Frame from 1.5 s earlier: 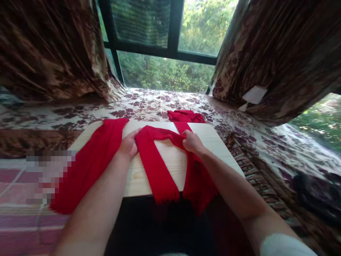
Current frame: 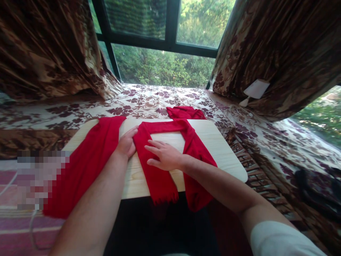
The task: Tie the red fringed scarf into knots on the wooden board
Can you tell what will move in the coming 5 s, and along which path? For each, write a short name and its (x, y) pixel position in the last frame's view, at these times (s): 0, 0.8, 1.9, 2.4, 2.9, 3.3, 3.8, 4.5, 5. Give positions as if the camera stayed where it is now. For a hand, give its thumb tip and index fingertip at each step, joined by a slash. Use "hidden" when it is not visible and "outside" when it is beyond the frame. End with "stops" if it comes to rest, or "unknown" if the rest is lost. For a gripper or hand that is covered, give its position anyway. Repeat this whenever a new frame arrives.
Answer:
red fringed scarf: (178, 128) (180, 128) (182, 129) (187, 138) (184, 143) (184, 145) (188, 142) (193, 137) (191, 141)
left hand: (138, 130)/(140, 125) (149, 138)/(147, 130) (156, 135)/(152, 127) stops
right hand: (147, 163)/(145, 147) (151, 165)/(148, 153) (182, 138)/(187, 141) (193, 140)/(193, 138) (233, 124)/(232, 126) (198, 134)/(202, 137) unknown

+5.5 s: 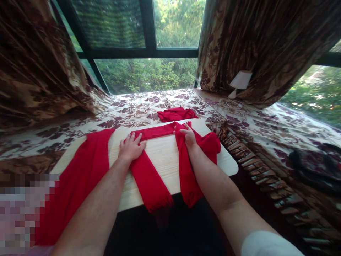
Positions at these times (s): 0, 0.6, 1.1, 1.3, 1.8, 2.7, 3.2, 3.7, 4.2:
red fringed scarf: (181, 144) (181, 143) (179, 144) (179, 145) (179, 144) (179, 141) (178, 144) (173, 147) hidden
right hand: (179, 130)/(185, 123) (179, 131)/(184, 123) (175, 131)/(181, 123) (174, 131)/(181, 123) (174, 131)/(180, 123) (174, 131)/(180, 123) (175, 132)/(179, 124) (166, 134)/(166, 126) unknown

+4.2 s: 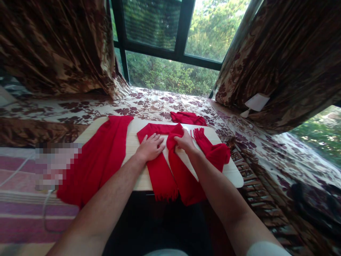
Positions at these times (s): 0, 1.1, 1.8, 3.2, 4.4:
red fringed scarf: hidden (175, 153) (174, 156) (162, 157) (161, 161)
left hand: (164, 145)/(165, 138) (164, 145)/(164, 139) (169, 143)/(168, 153) (162, 152)/(159, 151) (157, 156)/(153, 151)

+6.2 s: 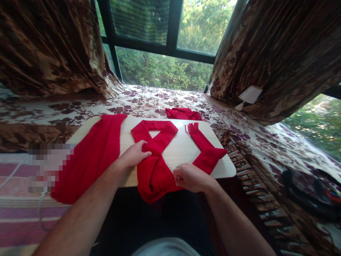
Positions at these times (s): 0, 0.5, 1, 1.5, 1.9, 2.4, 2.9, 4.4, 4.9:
red fringed scarf: (157, 160) (156, 160) (158, 158) (159, 158) (158, 156) (154, 151) (150, 152) (154, 146) (158, 150)
left hand: (152, 152)/(149, 145) (152, 152)/(149, 145) (149, 148)/(147, 142) (160, 171)/(162, 151) (158, 156)/(157, 157) (154, 143)/(156, 147) (143, 138)/(147, 141) (156, 164)/(160, 152) (156, 153)/(154, 153)
right hand: (178, 183)/(179, 184) (165, 177)/(171, 178) (166, 162)/(167, 157) (164, 156)/(162, 151) (162, 162)/(161, 143) (150, 187)/(156, 184) (150, 180)/(153, 164) (153, 153)/(152, 140) (152, 147)/(150, 144)

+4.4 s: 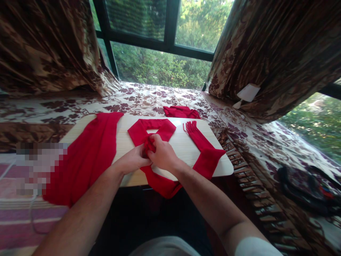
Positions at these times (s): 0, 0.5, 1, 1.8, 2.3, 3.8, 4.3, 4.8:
red fringed scarf: (151, 144) (155, 148) (153, 151) (153, 150) (155, 143) (164, 151) stops
left hand: (153, 163)/(157, 151) (153, 152)/(151, 152) (151, 141)/(152, 142) (148, 138)/(146, 141) (159, 150)/(159, 142) (157, 163)/(161, 164) (153, 176)/(160, 178) (161, 183)/(177, 175)
right hand: (150, 152)/(149, 139) (149, 146)/(146, 143) (153, 166)/(152, 163) (162, 160)/(164, 158) (163, 147)/(161, 144) (192, 126)/(190, 126) (195, 134)/(193, 134) (192, 136)/(190, 136)

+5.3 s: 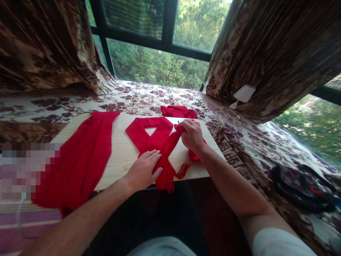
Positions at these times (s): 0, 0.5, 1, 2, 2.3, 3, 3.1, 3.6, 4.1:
red fringed scarf: (165, 152) (160, 152) (161, 155) (157, 148) stops
left hand: (161, 167)/(164, 155) (162, 168)/(162, 159) (162, 168)/(163, 161) (156, 160)/(154, 150) (156, 160)/(152, 147) (156, 159)/(151, 146) (156, 159)/(151, 145) (156, 158)/(152, 142) (156, 163)/(158, 154)
right hand: (184, 131)/(177, 127) (147, 135)/(144, 136) (157, 143)/(148, 129) (157, 149)/(162, 142) (159, 148)/(162, 142) (159, 147)/(162, 142) (159, 147)/(163, 142) (165, 143)/(164, 141) (163, 147)/(164, 144)

